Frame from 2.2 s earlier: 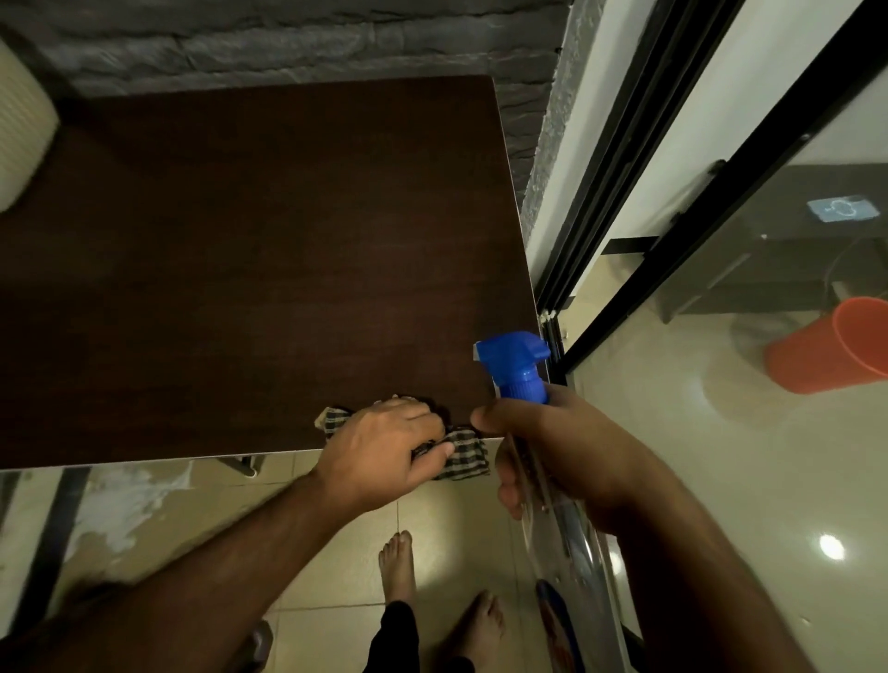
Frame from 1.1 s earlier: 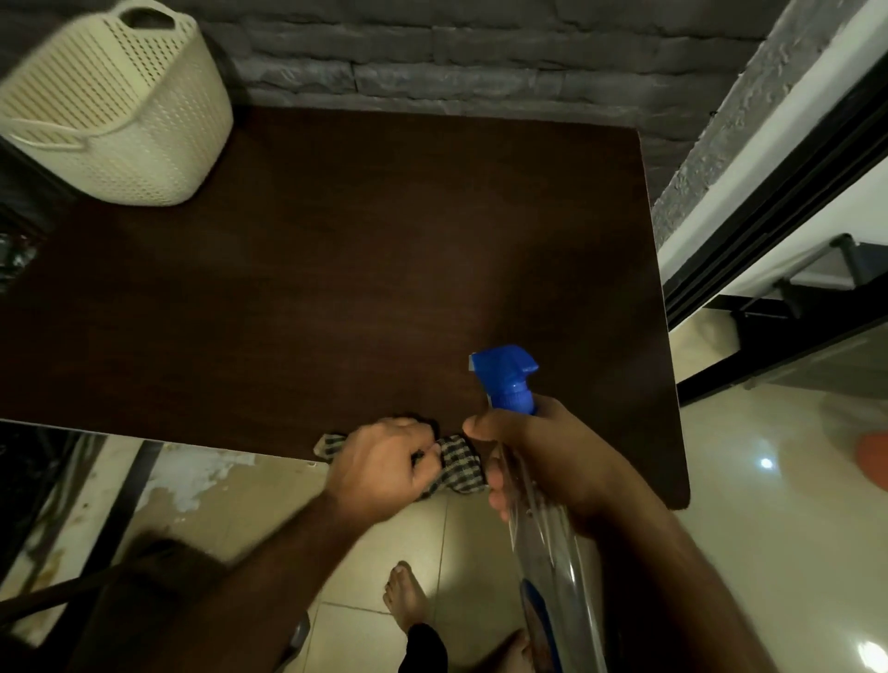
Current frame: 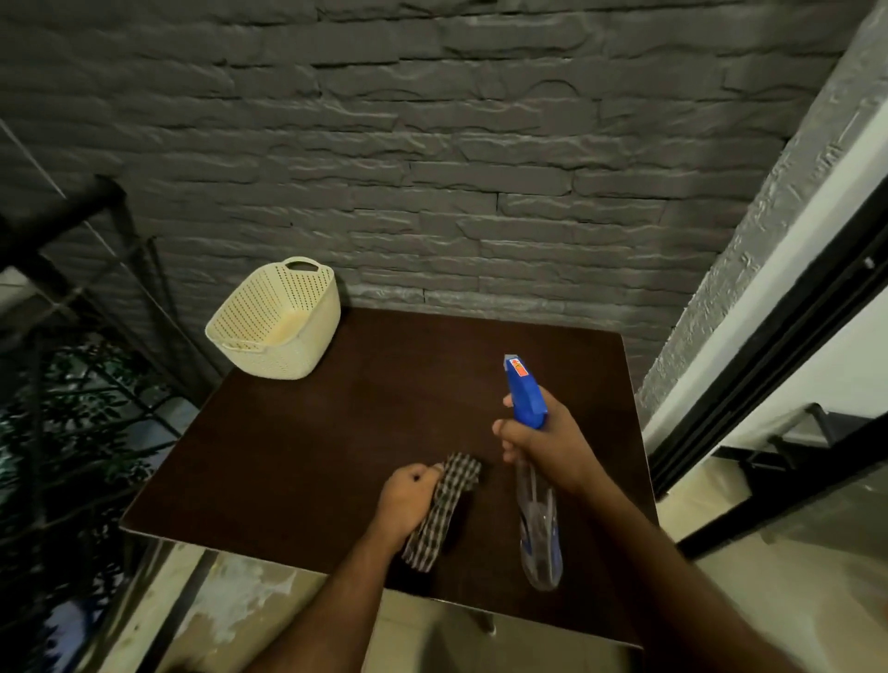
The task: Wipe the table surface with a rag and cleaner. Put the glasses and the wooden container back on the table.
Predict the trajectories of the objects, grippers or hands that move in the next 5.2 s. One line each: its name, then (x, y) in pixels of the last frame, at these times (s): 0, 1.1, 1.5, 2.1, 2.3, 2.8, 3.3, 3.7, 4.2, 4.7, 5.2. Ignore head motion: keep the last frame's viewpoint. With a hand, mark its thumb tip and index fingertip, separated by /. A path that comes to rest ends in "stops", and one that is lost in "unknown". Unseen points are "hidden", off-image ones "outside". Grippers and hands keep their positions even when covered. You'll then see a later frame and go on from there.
checkered rag: (443, 509) (234, 269) (270, 326) (290, 352) (283, 348) (270, 344) stops
clear spray bottle with blue nozzle: (534, 479) (278, 236) (276, 233) (296, 282) stops
left hand: (439, 463)/(434, 495) (242, 274)/(245, 266) (268, 325)/(283, 324) (282, 353)/(296, 347) (286, 344)/(295, 336) (248, 322)/(250, 315) (117, 479)/(112, 469) outside outside outside outside
right hand: (493, 424)/(501, 405) (234, 207)/(261, 202) (251, 200)/(270, 187) (276, 259)/(289, 245) (277, 262)/(290, 249) (266, 298)/(283, 278) (163, 454)/(167, 438) outside outside outside outside

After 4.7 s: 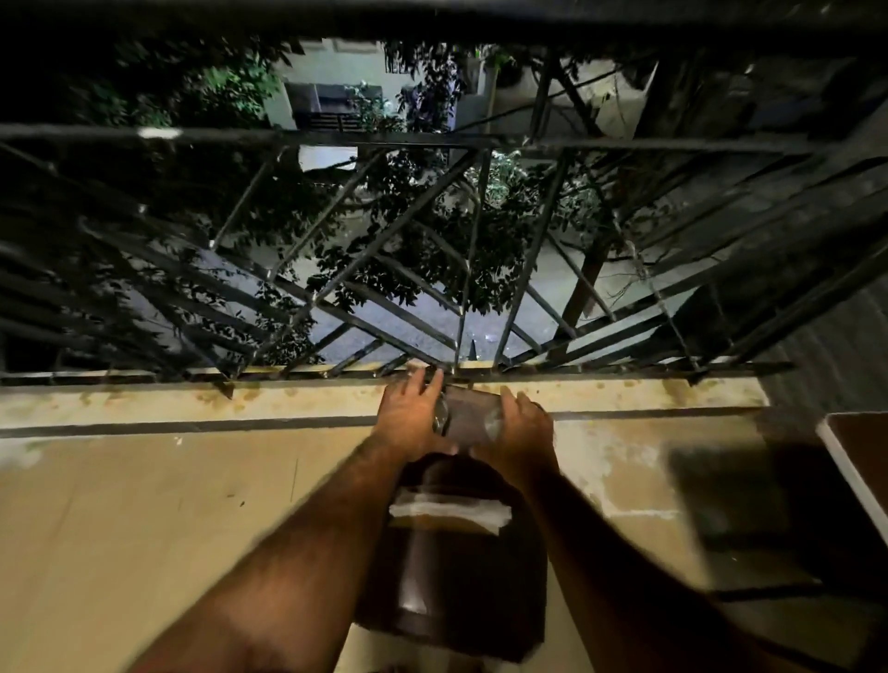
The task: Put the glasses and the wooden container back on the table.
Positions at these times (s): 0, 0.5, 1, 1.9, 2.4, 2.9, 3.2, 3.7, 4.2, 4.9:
clear drinking glass: (433, 413) (473, 422) outside outside outside outside outside outside outside outside
clear drinking glass: (501, 423) (558, 441) outside hidden outside outside outside outside outside outside
left hand: (453, 452)/(435, 369) (493, 435)/(493, 368) outside unknown
right hand: (468, 453)/(504, 401) (541, 455)/(573, 405) outside unknown

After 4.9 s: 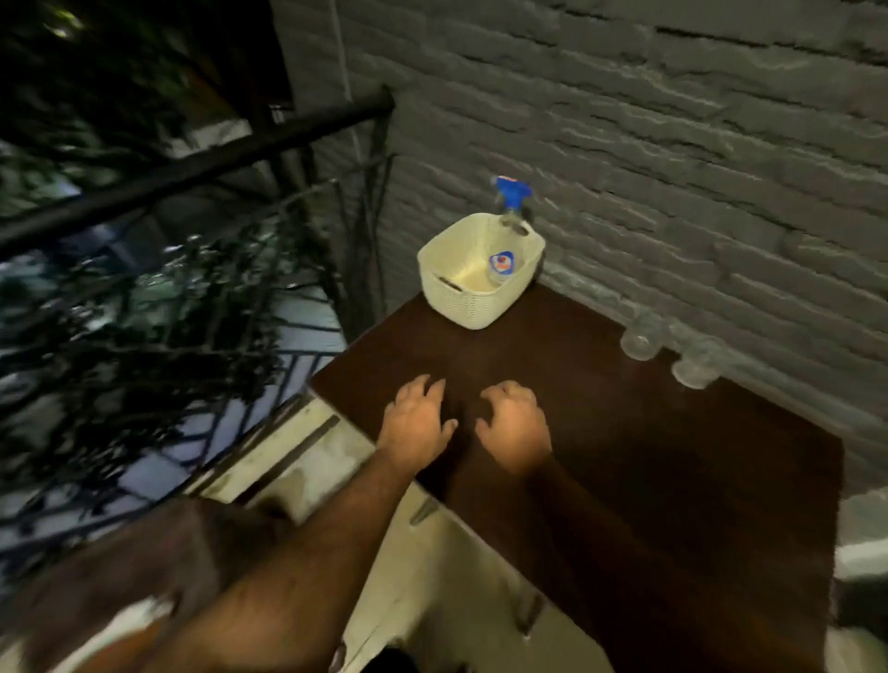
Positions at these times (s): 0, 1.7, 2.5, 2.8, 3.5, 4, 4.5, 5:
wooden container with white napkins: (122, 638) (15, 657) (508, 555) (678, 563) (802, 484) (816, 415) (810, 400) (812, 398)
left hand: (440, 421)/(426, 379) (60, 642)/(65, 611) (486, 537)/(501, 494) (649, 549)/(673, 512) (760, 483)/(786, 457) (781, 417)/(794, 392) (771, 402)/(773, 381) (771, 400)/(771, 371)
right hand: (469, 422)/(471, 398) (100, 622)/(109, 583) (525, 549)/(531, 505) (691, 570)/(702, 528) (793, 495)/(812, 476) (818, 430)/(823, 410) (801, 418)/(817, 401) (805, 418)/(827, 399)

